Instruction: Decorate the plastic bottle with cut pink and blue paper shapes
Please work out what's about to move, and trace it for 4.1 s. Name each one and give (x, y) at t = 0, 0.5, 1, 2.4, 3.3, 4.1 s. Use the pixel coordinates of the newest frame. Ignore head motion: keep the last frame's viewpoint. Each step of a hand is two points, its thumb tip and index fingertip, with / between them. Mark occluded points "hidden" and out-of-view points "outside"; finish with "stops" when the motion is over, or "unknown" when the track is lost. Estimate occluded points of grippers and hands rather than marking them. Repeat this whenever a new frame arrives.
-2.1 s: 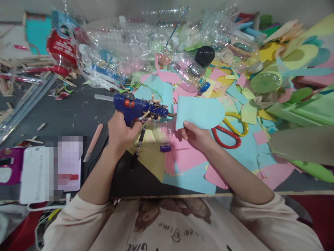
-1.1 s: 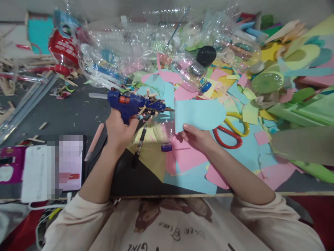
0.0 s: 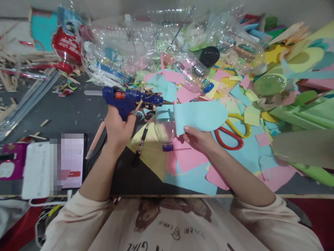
blue hot glue gun: (126, 100) (124, 99) (82, 83) hidden (89, 101) (89, 101)
blue paper wing with pink edge: (200, 116) (200, 116) (202, 113) (203, 110) (203, 110) (203, 117)
blue paper wing with pink edge: (155, 84) (155, 84) (155, 84) (114, 87) (131, 118) (130, 118)
plastic bottle wrapped in blue paper: (166, 115) (166, 115) (166, 115) (166, 115) (166, 115) (166, 125)
left hand: (130, 113)/(122, 101) (129, 113)/(119, 99) (99, 104)/(77, 94) (100, 93)/(107, 87) (127, 122)/(126, 113) (160, 135)/(166, 119)
right hand: (183, 126)/(187, 141) (183, 127)/(186, 141) (186, 124)/(190, 136) (189, 122)/(191, 130) (189, 120)/(190, 129) (188, 128)/(185, 128)

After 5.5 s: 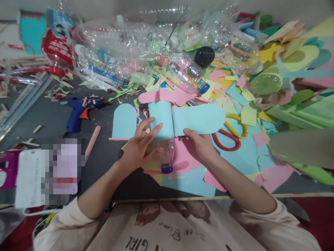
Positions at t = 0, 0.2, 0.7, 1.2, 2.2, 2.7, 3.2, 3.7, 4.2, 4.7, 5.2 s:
right hand: (182, 130)/(183, 134) (182, 130)/(183, 134) (182, 130)/(182, 136) (181, 130)/(180, 129) (175, 138)/(170, 136) (175, 139)/(171, 132) (174, 138)/(171, 136) (173, 138)/(169, 134) (173, 138)/(170, 131) (173, 138)/(167, 132) (173, 138)/(167, 133)

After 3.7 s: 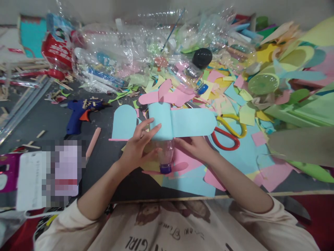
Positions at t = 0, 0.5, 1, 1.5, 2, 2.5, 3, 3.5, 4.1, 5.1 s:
blue paper wing with pink edge: (194, 122) (193, 122) (192, 122) (193, 123) (193, 123) (195, 122) (191, 115) (182, 106) stops
blue paper wing with pink edge: (124, 123) (124, 123) (124, 123) (124, 123) (124, 123) (124, 123) (124, 123) (125, 123) (127, 124) (168, 115)
plastic bottle wrapped in blue paper: (162, 130) (162, 130) (162, 130) (162, 131) (162, 131) (163, 129) (164, 126) (164, 127) (165, 113) (165, 113)
left hand: (160, 149)/(163, 126) (160, 148)/(162, 126) (160, 148)/(163, 126) (160, 148)/(163, 126) (160, 148)/(163, 126) (163, 153)/(162, 123) (142, 134)/(150, 131) (126, 143)/(126, 142) (122, 120)/(114, 105) (159, 111)/(150, 113)
right hand: (173, 139)/(168, 134) (172, 138)/(169, 131) (172, 138)/(167, 133) (172, 139)/(166, 134) (173, 139)/(167, 130) (173, 137)/(171, 131) (178, 134)/(179, 140) (174, 161)/(167, 163) (179, 147)/(168, 152) (191, 149)/(180, 144)

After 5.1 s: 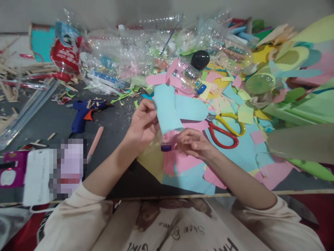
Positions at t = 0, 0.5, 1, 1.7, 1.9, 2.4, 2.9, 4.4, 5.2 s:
blue hot glue gun: (85, 108) (85, 108) (89, 107) (111, 96) (135, 108) (141, 117) (142, 118) (138, 117) (136, 115)
blue paper wing with pink edge: (167, 113) (194, 133) (198, 124) (196, 114) (195, 112) (195, 111) (196, 110) (193, 113) (190, 113)
left hand: (159, 109)/(150, 112) (185, 132)/(186, 129) (100, 112)/(89, 107) (127, 116)/(110, 111) (145, 123)/(131, 108) (144, 129)/(136, 119) (144, 130)/(137, 119) (140, 129)/(133, 118) (138, 128)/(131, 118)
right hand: (190, 146)/(179, 141) (194, 140)/(186, 147) (189, 126)/(190, 132) (190, 122)/(191, 127) (188, 121)/(192, 125) (191, 122)/(197, 133) (191, 122)/(197, 133) (189, 126)/(197, 137) (188, 128)/(196, 139)

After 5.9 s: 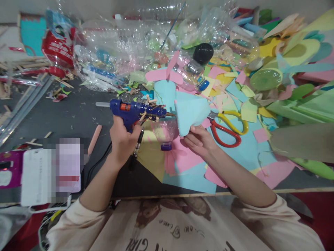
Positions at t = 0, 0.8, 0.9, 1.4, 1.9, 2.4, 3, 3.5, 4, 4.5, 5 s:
blue hot glue gun: (131, 111) (128, 109) (127, 109) (125, 107) (114, 101) (101, 97) (101, 102) (99, 104) (91, 107) stops
blue paper wing with pink edge: (191, 114) (190, 116) (190, 116) (190, 116) (190, 117) (229, 108) (200, 145) (224, 92) (178, 97) (144, 114) (126, 104)
left hand: (136, 124)/(127, 113) (133, 122)/(125, 110) (133, 121)/(124, 109) (132, 119)/(120, 104) (130, 116)/(114, 103) (114, 112)/(100, 105) (113, 116)/(99, 107) (119, 109)/(111, 104) (125, 113)/(126, 109) (144, 124)/(142, 120) (129, 115)/(126, 110)
right hand: (189, 128)/(197, 139) (189, 129)/(198, 139) (189, 129)/(198, 139) (189, 130)/(198, 141) (189, 131)/(198, 140) (200, 123)/(208, 128) (205, 131)/(197, 137) (196, 105)/(206, 114) (176, 116)/(186, 120) (160, 125)/(162, 127) (181, 114)/(178, 112)

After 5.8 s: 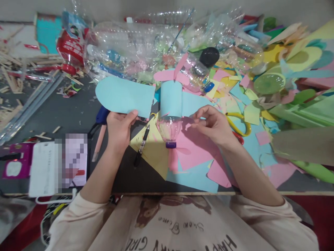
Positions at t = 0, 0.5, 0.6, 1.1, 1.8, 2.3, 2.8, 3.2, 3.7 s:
blue paper wing with pink edge: (195, 104) (195, 104) (195, 104) (193, 107) (195, 113) stops
blue paper wing with pink edge: (125, 96) (130, 99) (133, 99) (127, 99) (136, 106) (137, 106) stops
plastic bottle wrapped in blue paper: (171, 109) (171, 109) (171, 110) (169, 113) (170, 119) stops
left hand: (139, 109)/(132, 111) (143, 112)/(140, 114) (142, 111)/(139, 111) (137, 110)/(138, 116) (138, 116)/(140, 119) (141, 116)/(141, 121) stops
right hand: (189, 126)/(198, 121) (179, 138)/(174, 133) (172, 148)/(166, 135) (167, 151)/(163, 143) (168, 161)/(163, 151) (169, 162)/(164, 152) (169, 162)/(163, 152) (170, 162)/(163, 152) (171, 161)/(164, 150)

